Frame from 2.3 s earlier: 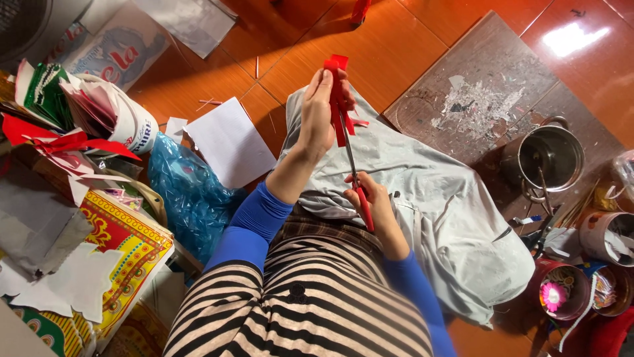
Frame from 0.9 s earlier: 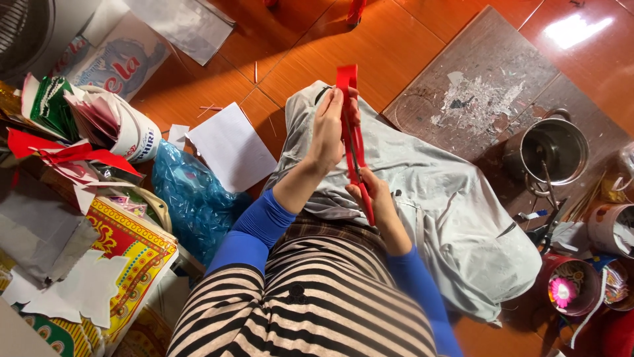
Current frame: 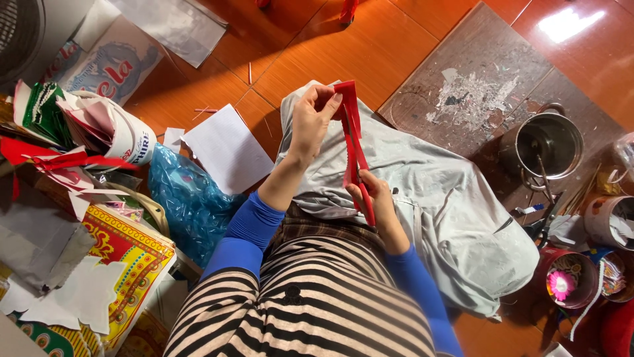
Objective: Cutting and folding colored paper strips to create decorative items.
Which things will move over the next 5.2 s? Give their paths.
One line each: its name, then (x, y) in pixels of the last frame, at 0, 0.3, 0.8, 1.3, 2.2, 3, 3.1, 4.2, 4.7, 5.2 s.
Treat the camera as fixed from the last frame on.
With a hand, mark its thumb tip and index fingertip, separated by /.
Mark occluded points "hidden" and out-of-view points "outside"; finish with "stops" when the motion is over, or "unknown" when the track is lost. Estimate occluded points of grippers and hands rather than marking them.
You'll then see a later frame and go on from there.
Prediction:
red paper strips: (350, 111) (365, 129) (343, 133) (378, 182) (281, 67) (351, 90) (351, 90) hidden hidden hidden
red-handled scissors: (360, 178) (361, 169) (366, 183) (426, 163) (450, 145) (543, 297) (517, 312) hidden hidden hidden
left hand: (337, 94)/(337, 95) (354, 121)/(355, 122) (335, 112)/(336, 111) (396, 179)/(394, 175) (269, 105)/(264, 95) (370, 239)/(374, 234) (367, 235)/(368, 232) (402, 135)/(414, 111) (403, 136)/(417, 111) (406, 125)/(416, 105)
right hand: (346, 186)/(353, 187) (352, 179)/(353, 175) (362, 204)/(364, 191) (403, 186)/(411, 166) (437, 159)/(455, 144) (521, 292)/(538, 299) (498, 306)/(509, 312) (617, 238)/(620, 238) unknown

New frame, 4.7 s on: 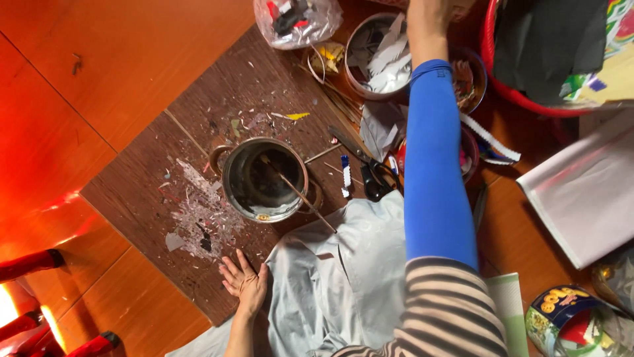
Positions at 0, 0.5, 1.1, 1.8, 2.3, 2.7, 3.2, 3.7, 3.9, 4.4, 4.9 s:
cardboard box of paper sheets: hidden hidden (593, 179) (594, 193) stops
red and yellow ornate printed sheets: hidden hidden (621, 190) (628, 187) (617, 158) (588, 162) outside outside (513, 94) (429, 66) (429, 66)
left hand: (266, 266)/(237, 251) (254, 256)/(230, 244) (259, 270)/(247, 256) (317, 292)/(317, 276) stops

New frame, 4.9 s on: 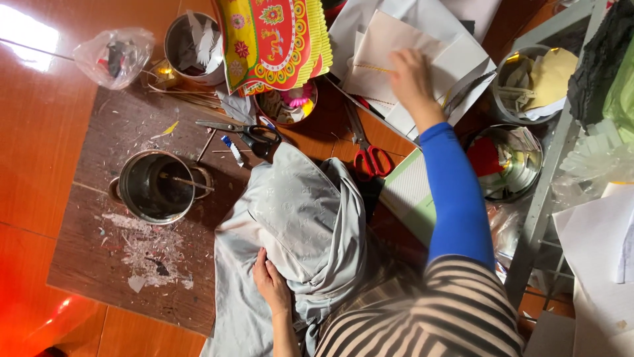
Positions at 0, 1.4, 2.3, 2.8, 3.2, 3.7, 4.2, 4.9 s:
red-handled scissors: (364, 145) hidden hidden (218, 246) outside outside outside outside
yellow and cream zigzag-edged paper strip: hidden outside (227, 328) outside outside outside outside outside
left hand: (268, 262)/(265, 250) outside (203, 347)/(185, 340) outside outside outside outside outside
right hand: (396, 66)/(394, 51) (210, 264)/(202, 260) unknown

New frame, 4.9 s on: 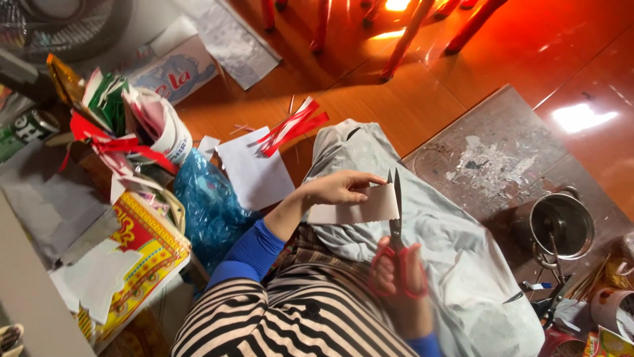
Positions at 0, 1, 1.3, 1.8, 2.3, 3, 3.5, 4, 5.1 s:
red-handled scissors: (397, 238) (489, 193) stops
yellow and cream zigzag-edged paper strip: (359, 205) (403, 169) (387, 167) (397, 201) (397, 200) (421, 212) (402, 203) (402, 206) (403, 187)
yellow and cream zigzag-edged paper sheets: hidden hidden hidden (392, 163) (373, 160) (376, 175) (401, 172) (403, 172) (379, 165)
left hand: (365, 202)/(387, 184) (397, 165)/(397, 137) (394, 169)/(410, 173) (396, 193)/(398, 192) (383, 188)/(383, 182) (380, 180)/(384, 180) (386, 182)/(399, 197) (390, 193)/(404, 199) (385, 187)/(386, 182)
right hand: (424, 244)/(385, 243) (395, 197)/(398, 191) (382, 211)/(380, 207) (411, 201)/(412, 199) (415, 201)/(411, 199) (427, 209)/(454, 195) (389, 200)/(404, 196) (391, 206)/(406, 199) (397, 202)/(402, 200)

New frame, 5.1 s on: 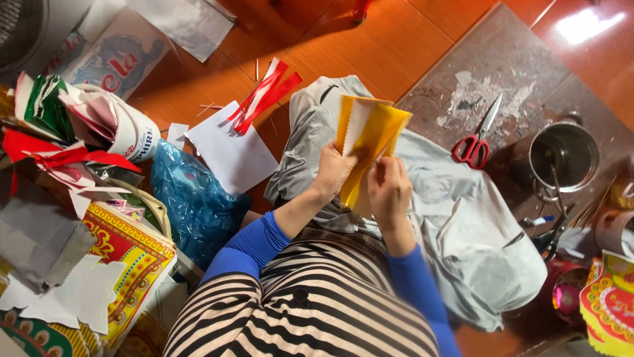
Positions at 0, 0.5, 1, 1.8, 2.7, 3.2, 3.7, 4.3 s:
yellow and cream zigzag-edged paper strip: (381, 147) (388, 149) (399, 138) (369, 149) (332, 168) (340, 184) (344, 184) (337, 185)
yellow and cream zigzag-edged paper sheets: (355, 127) (369, 130) (325, 141) (222, 168) stops
left hand: (364, 150)/(363, 144) (365, 154)/(375, 156) (310, 132)/(308, 107) (361, 145)/(373, 142) (330, 129)/(362, 154) (349, 145)/(374, 162) (352, 144)/(375, 161) (364, 164)/(378, 155)
right hand: (375, 164)/(380, 162) (365, 167)/(385, 156) (399, 166)/(402, 157) (368, 169)/(395, 139) (369, 151)/(371, 131) (377, 151)/(386, 149) (385, 150)/(389, 143) (381, 151)/(383, 140)

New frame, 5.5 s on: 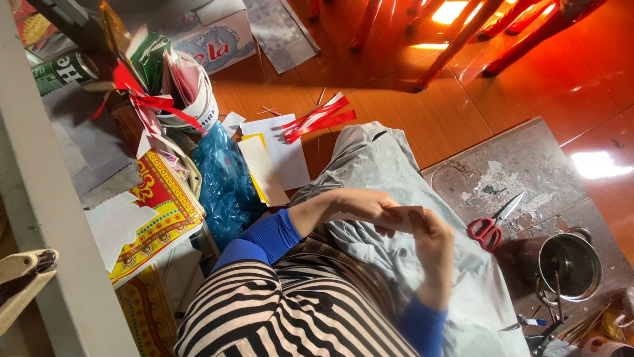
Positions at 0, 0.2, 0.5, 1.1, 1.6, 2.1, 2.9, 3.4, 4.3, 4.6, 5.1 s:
yellow and cream zigzag-edged paper strip: (398, 218) (402, 212) (416, 203) (413, 200) (398, 199) (365, 227) (393, 227) (383, 231) (462, 238) (472, 249) (456, 251)
left hand: (400, 223)/(397, 230) (373, 212)/(392, 211) (371, 184)/(387, 174) (367, 178)/(383, 164) (349, 168)/(358, 170) (374, 232)/(388, 230) (414, 228)/(408, 232) (408, 221)/(401, 237) (421, 233)/(413, 248) (405, 236)/(396, 251) (412, 236)/(405, 242)
right hand: (411, 214)/(406, 210) (433, 217)/(429, 210) (470, 220)/(463, 218) (465, 223)/(456, 219) (448, 228)/(442, 219) (418, 237)/(413, 232) (424, 211)/(417, 208) (435, 212)/(430, 213) (458, 229)/(449, 226) (474, 240)/(467, 239) (494, 254)/(492, 253)

